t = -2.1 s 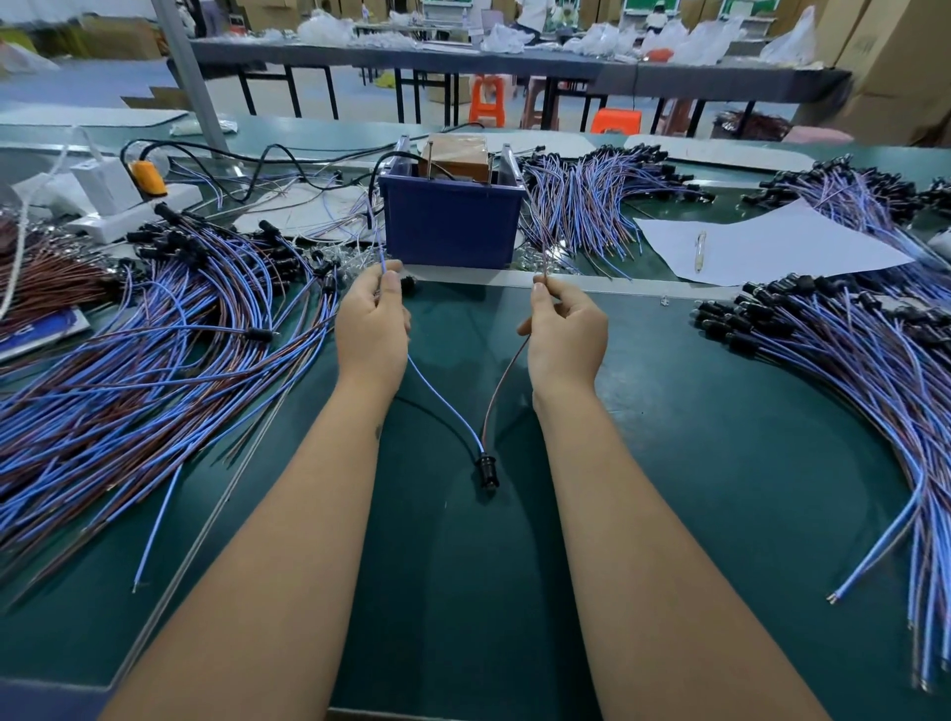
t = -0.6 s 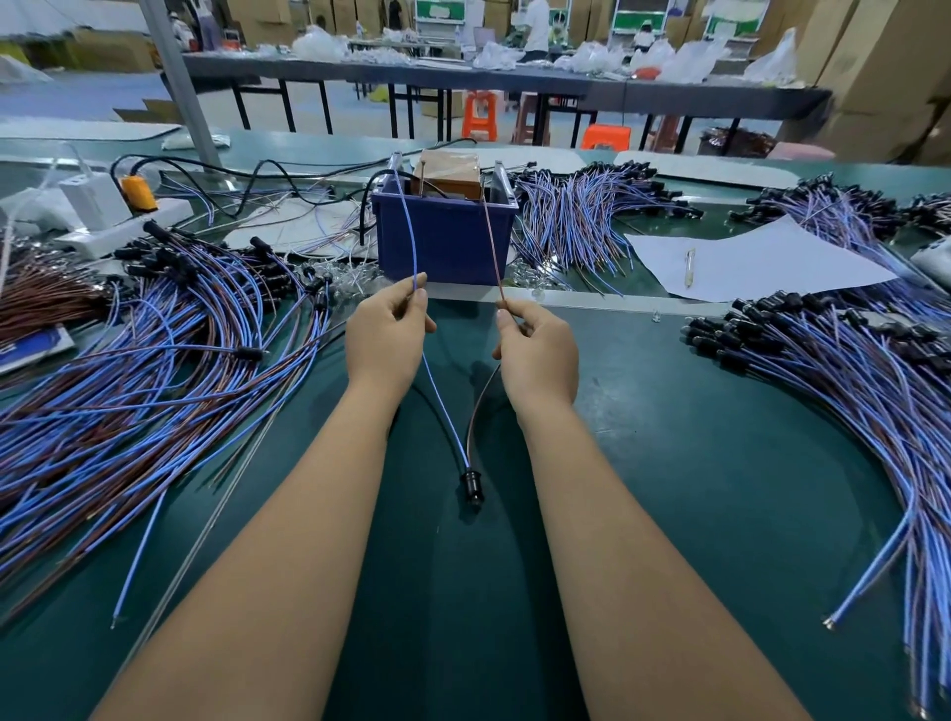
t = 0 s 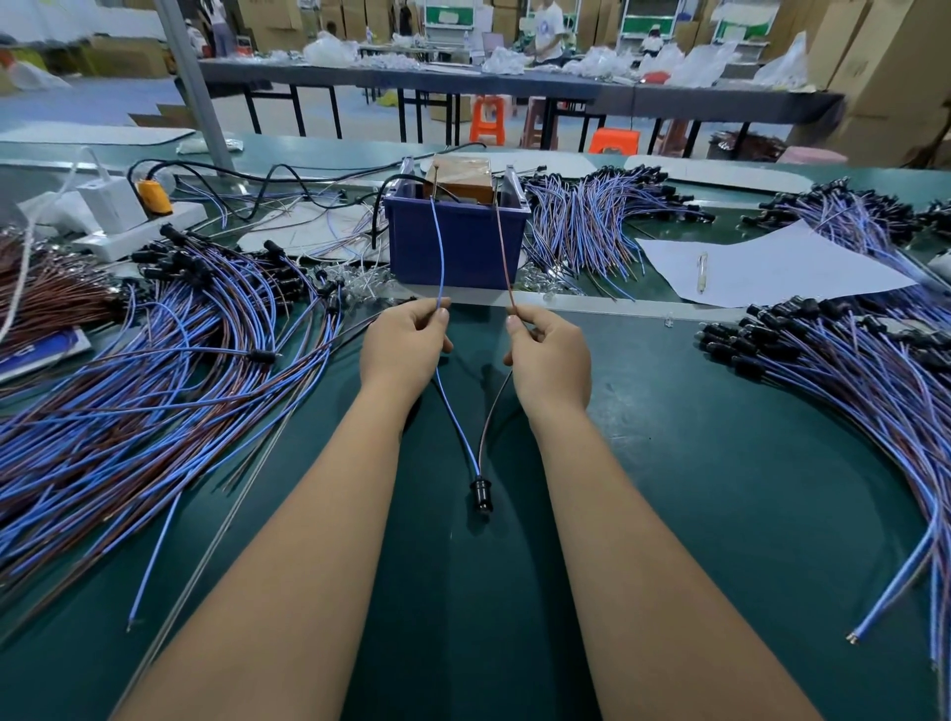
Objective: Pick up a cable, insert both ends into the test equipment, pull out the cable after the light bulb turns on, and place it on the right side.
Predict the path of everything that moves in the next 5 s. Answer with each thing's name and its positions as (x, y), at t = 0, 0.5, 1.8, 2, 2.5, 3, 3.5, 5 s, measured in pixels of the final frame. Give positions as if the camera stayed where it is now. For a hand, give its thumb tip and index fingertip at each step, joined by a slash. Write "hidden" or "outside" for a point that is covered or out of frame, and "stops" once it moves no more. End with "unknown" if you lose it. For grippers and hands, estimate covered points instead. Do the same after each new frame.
blue and brown cable with bulb: (446, 398) (447, 398) (447, 398) (446, 398) (449, 397) (483, 404) (467, 349) hidden
left hand: (439, 306)/(451, 300) (441, 305)/(452, 294) (440, 305)/(452, 295) (441, 305)/(452, 295) (444, 305)/(455, 294) (468, 298)/(480, 306) (408, 288)/(416, 296) (718, 427)/(733, 421)
right hand: (514, 312)/(507, 303) (515, 313)/(507, 305) (501, 318)/(494, 307) (497, 316)/(490, 305) (527, 309)/(515, 298) (467, 331)/(456, 316) (446, 349)/(447, 290) (799, 346)/(810, 327)

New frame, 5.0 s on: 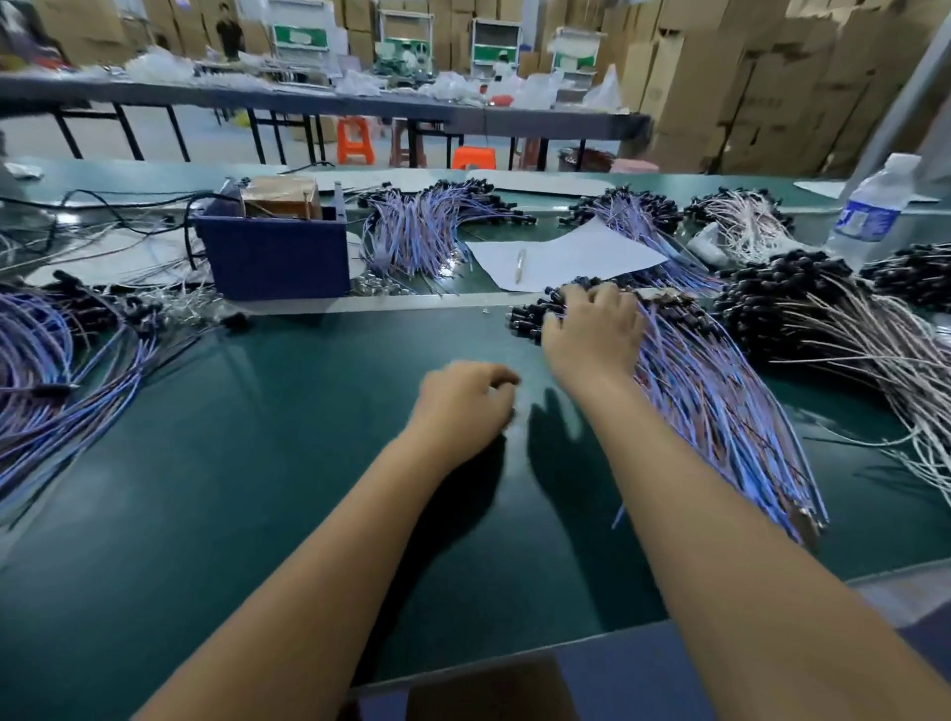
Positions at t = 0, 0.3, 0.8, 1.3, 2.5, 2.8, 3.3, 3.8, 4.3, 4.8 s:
blue and brown cable with bulb: (156, 366) (156, 366) (128, 382) (302, 357) (313, 383) (313, 383) (261, 383) stops
left hand: (505, 385)/(521, 380) (275, 363)/(296, 355) (187, 358)/(190, 343) (315, 307)/(342, 349) (292, 319)/(294, 308) (318, 330)/(327, 320) (255, 315)/(239, 282) (245, 309)/(239, 278) (241, 318)/(231, 290) (236, 316)/(226, 289)
right hand: (559, 313)/(570, 298) (330, 341)/(343, 333) (311, 361)/(315, 358) (353, 303)/(310, 318) (303, 353)/(296, 348) (329, 318)/(316, 316) (340, 316)/(326, 328) (341, 314)/(334, 340) (346, 308)/(334, 324) (353, 306)/(340, 324)

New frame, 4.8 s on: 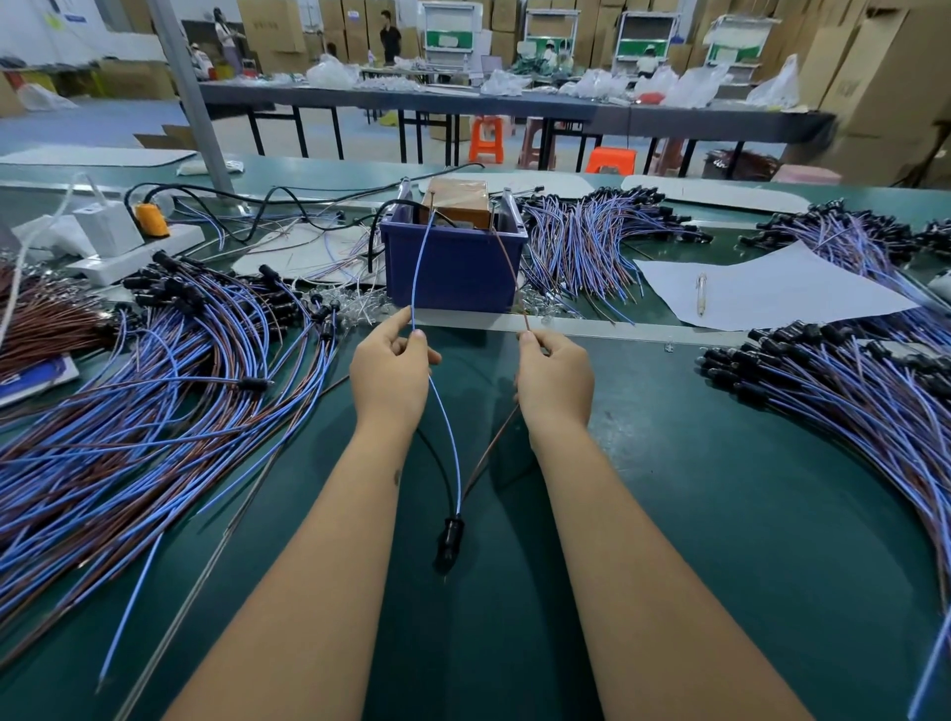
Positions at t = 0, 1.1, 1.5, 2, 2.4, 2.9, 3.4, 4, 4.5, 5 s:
blue and brown cable with bulb: (441, 404) (428, 403) (428, 404) (459, 406) (502, 417) (469, 355) (535, 363) (887, 454) outside hidden
left hand: (413, 329)/(406, 299) (385, 333)/(377, 301) (385, 334)/(373, 303) (431, 332)/(440, 319) (483, 349)/(511, 348) (418, 319)/(424, 321) (518, 375)/(525, 373) (885, 560)/(937, 534) (799, 490)/(821, 485) (438, 356)/(446, 342)
right hand: (530, 331)/(512, 348) (523, 328)/(506, 343) (524, 329)/(506, 345) (514, 324)/(497, 326) (485, 327)/(475, 311) (459, 371)/(461, 311) (571, 336)/(549, 341) (837, 393)/(866, 419) (859, 398)/(873, 362) (492, 367)/(479, 348)

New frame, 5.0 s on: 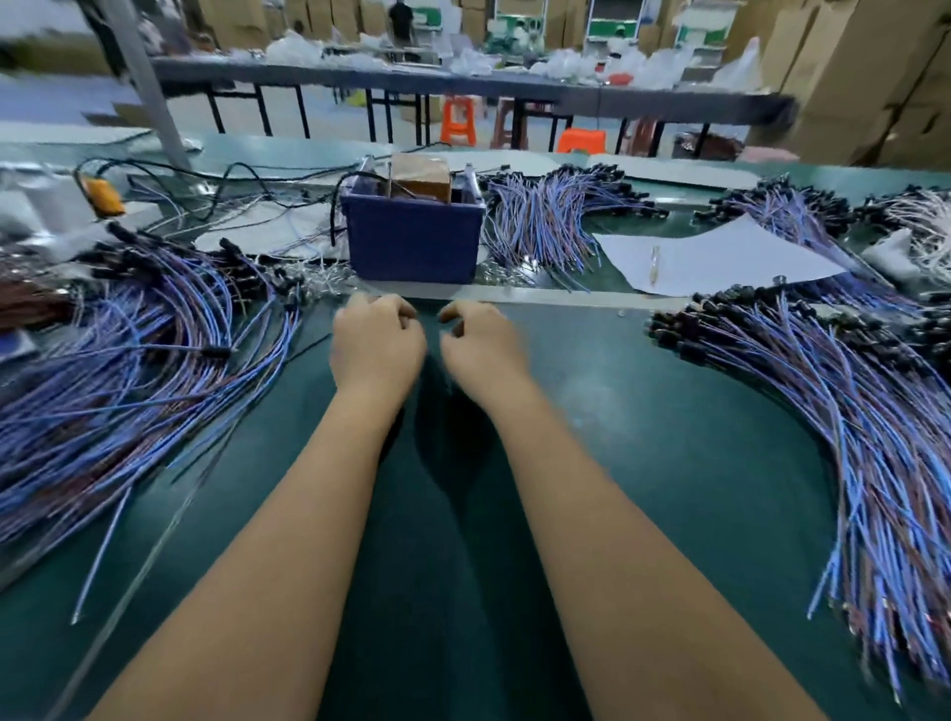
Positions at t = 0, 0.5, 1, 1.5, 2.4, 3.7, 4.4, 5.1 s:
blue and brown cable with bulb: hidden (250, 377) (246, 373) (451, 326) (458, 378) (432, 364) (423, 360) (420, 361)
left hand: (400, 322)/(408, 310) (292, 339)/(289, 326) (286, 300)/(289, 293) (445, 290)/(443, 344) (447, 318)/(449, 304) (388, 304)/(386, 336) (388, 298)/(402, 301) (382, 293)/(391, 290)
right hand: (451, 332)/(439, 315) (434, 345)/(424, 344) (435, 339)/(421, 344) (480, 282)/(449, 296) (447, 332)/(442, 341) (479, 307)/(469, 304) (469, 307)/(457, 291) (467, 306)/(456, 288)

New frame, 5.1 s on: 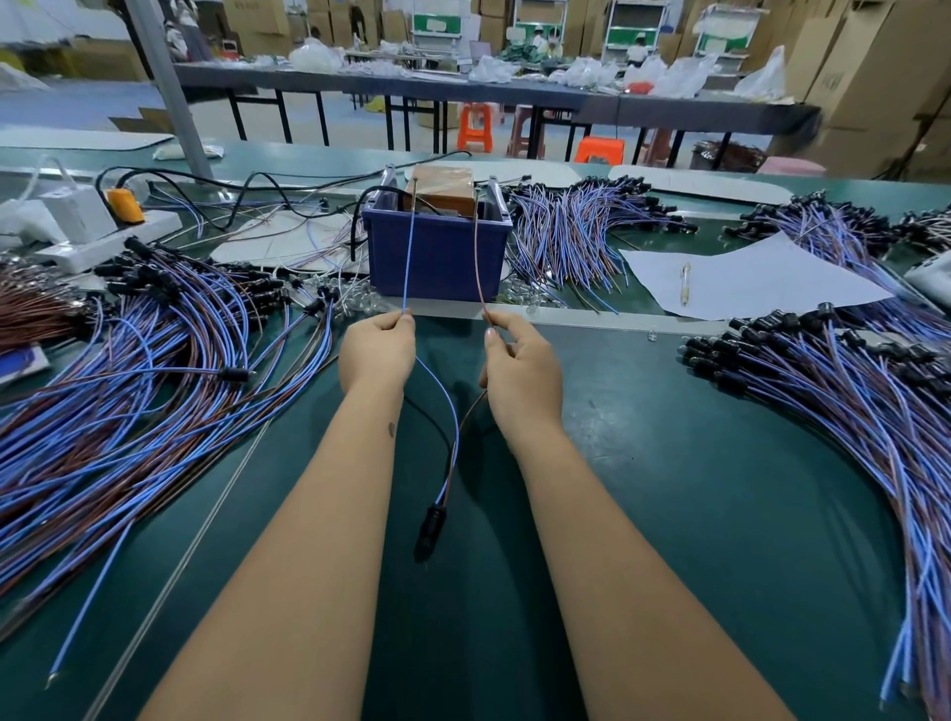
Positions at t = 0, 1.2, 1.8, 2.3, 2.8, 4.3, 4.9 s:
blue and brown cable with bulb: (441, 385) (440, 382) (436, 381) (437, 380) (465, 381) (549, 357) (867, 443)
left hand: (403, 312)/(412, 310) (403, 309)/(409, 308) (400, 307)/(407, 303) (401, 305)/(409, 305) (428, 314)/(442, 311) (476, 341)/(480, 352) (831, 551)/(879, 516)
right hand: (493, 329)/(481, 309) (488, 329)/(477, 304) (484, 327)/(473, 304) (485, 327)/(474, 302) (479, 327)/(469, 302) (597, 319)/(566, 335) (813, 359)/(810, 382)

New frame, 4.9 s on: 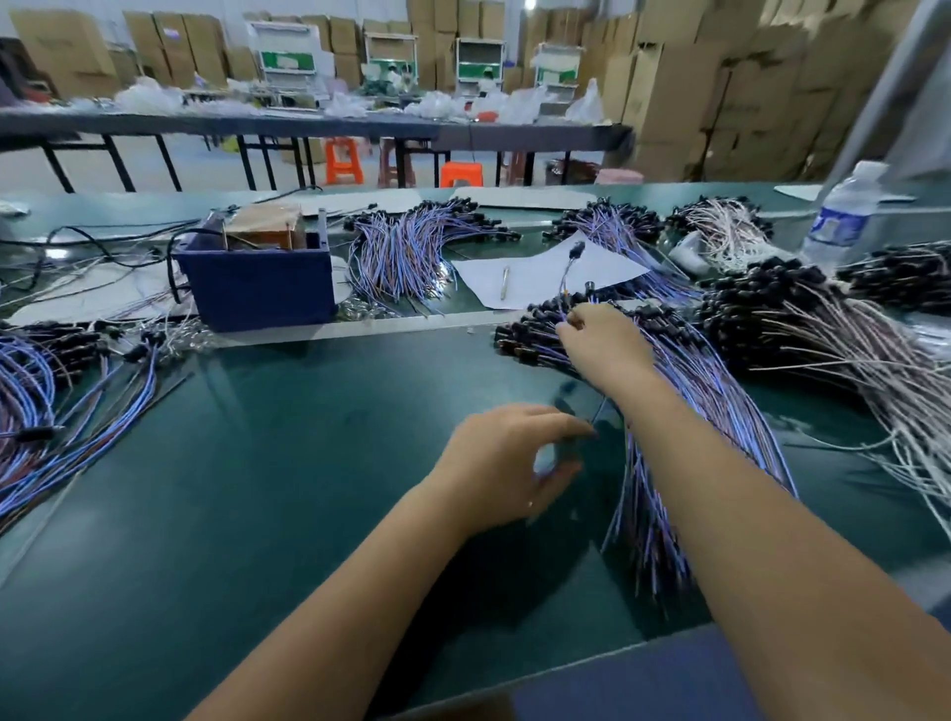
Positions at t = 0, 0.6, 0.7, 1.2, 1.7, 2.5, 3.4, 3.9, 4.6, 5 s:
blue and brown cable with bulb: hidden hidden hidden hidden (95, 463) (270, 346) (342, 375) (319, 409) (328, 429) (278, 417)
left hand: (568, 458)/(592, 425) (501, 403)/(529, 378) (408, 379)/(436, 364) (249, 384)/(263, 373) (171, 383)/(139, 383) (265, 347)/(278, 341) (296, 369)/(337, 387) (259, 351)/(251, 329) (288, 365)/(301, 338) (219, 329)/(244, 326)
right hand: (566, 324)/(568, 342) (566, 329)/(570, 309) (485, 331)/(492, 314) (285, 394)/(291, 385) (274, 386)/(283, 391) (312, 343)/(282, 347) (309, 340)/(306, 331) (271, 363)/(271, 364) (288, 349)/(283, 350) (313, 318)/(305, 323)

